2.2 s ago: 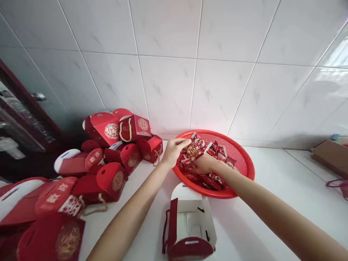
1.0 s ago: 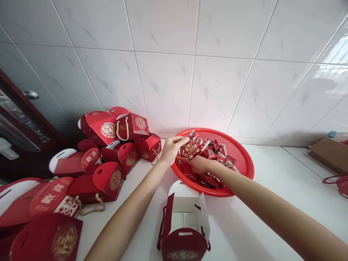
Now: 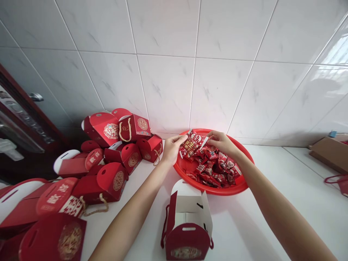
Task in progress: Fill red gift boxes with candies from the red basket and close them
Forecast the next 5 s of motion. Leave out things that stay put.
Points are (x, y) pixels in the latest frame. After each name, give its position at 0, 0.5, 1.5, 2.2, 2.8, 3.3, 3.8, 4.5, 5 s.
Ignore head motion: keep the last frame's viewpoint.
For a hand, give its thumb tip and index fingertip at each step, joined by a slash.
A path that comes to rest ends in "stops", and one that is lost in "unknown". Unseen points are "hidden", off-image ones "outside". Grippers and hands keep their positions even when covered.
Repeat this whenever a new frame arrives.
right hand: (207, 142)/(205, 141) (216, 173)/(202, 171) (203, 172)/(207, 175) (212, 168)/(212, 168) (206, 161)/(207, 162) (217, 155)/(216, 156) (216, 173)/(208, 159) (215, 146)/(212, 148) (212, 156)/(212, 154)

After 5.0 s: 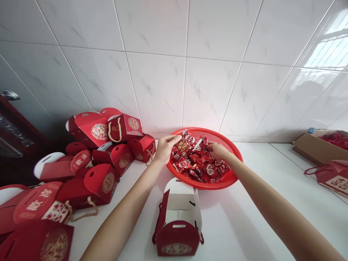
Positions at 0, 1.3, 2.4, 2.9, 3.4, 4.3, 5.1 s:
large red snack packet with gold characters: (183, 145) (183, 146) (183, 145) (182, 143) (196, 157) (186, 183) (173, 224)
small red wrapped candies: hidden hidden hidden (203, 133) (227, 148) (195, 209) (202, 226)
left hand: (185, 136)/(183, 138) (185, 136)/(184, 137) (184, 136)/(184, 136) (182, 134)/(180, 134) (200, 141)/(196, 146) (193, 167)/(191, 179) (183, 216)/(176, 216)
right hand: (205, 154)/(205, 152) (210, 146)/(205, 139) (195, 152)/(195, 149) (205, 132)/(208, 134) (233, 149)/(228, 146) (204, 208)/(196, 212) (211, 227)/(203, 234)

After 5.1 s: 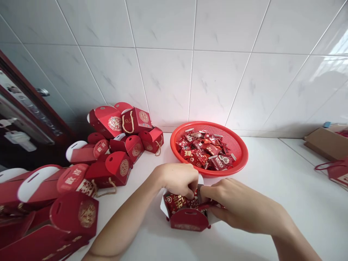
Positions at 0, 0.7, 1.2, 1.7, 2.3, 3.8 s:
red gift box with gold emblem and red cord handles: (188, 211) (190, 215) (189, 217) (188, 220) (198, 206) (202, 215)
large red snack packet with gold characters: (179, 202) (173, 206) (187, 199) (185, 220) hidden hidden
small red wrapped candies: (206, 205) hidden hidden hidden (217, 188) hidden
left hand: (189, 196)/(183, 195) (183, 191)/(178, 200) (198, 181)/(190, 192) (184, 201)/(188, 211) (200, 225)/(199, 204) (196, 223)/(201, 194)
right hand: (213, 206)/(206, 212) (206, 207)/(203, 209) (220, 254)/(195, 255) (222, 255)/(195, 241) (217, 196)/(207, 184) (211, 203)/(201, 205)

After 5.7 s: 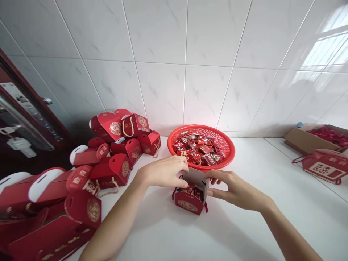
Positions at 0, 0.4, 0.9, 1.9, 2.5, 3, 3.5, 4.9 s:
red gift box with gold emblem and red cord handles: (191, 194) (191, 199) (192, 206) (193, 205) (196, 205) (196, 204) (196, 199) (212, 193)
right hand: (205, 192)/(204, 186) (206, 196)/(203, 176) (202, 206)/(199, 173) (202, 205)/(194, 186) (213, 203)/(207, 185) (206, 209)/(201, 187) (203, 207)/(202, 181) (226, 182)/(221, 177)

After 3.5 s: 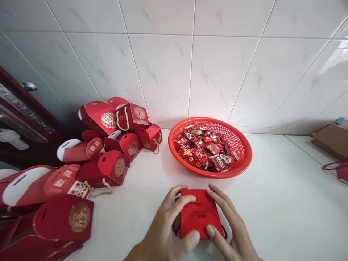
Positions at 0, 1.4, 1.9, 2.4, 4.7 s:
red gift box with gold emblem and red cord handles: (200, 214) (232, 230) (219, 216) (221, 213) outside
left hand: (197, 230)/(196, 202) (220, 238)/(216, 192) (212, 230)/(210, 189) (213, 225)/(210, 187) (209, 224)/(210, 196)
right hand: (208, 225)/(209, 192) (240, 198)/(234, 189) (240, 203)/(234, 191) (228, 210)/(225, 195) (338, 174)/(340, 180)

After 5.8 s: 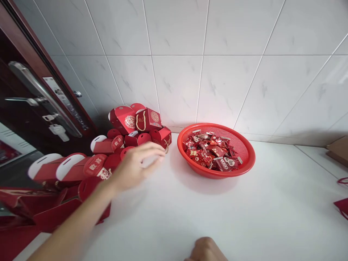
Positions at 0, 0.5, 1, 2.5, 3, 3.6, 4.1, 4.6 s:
red gift box with gold lettering and red cord handles: (76, 207) (78, 209) (84, 213) (195, 196) (194, 197) (191, 197) (190, 196) (189, 199)
left hand: (162, 156)/(165, 157) (93, 169)/(85, 176) (102, 178)/(112, 180) (186, 184)/(181, 190) (175, 192)/(171, 208) (189, 195)/(194, 184) (195, 216)/(199, 174) (194, 210)/(199, 174)

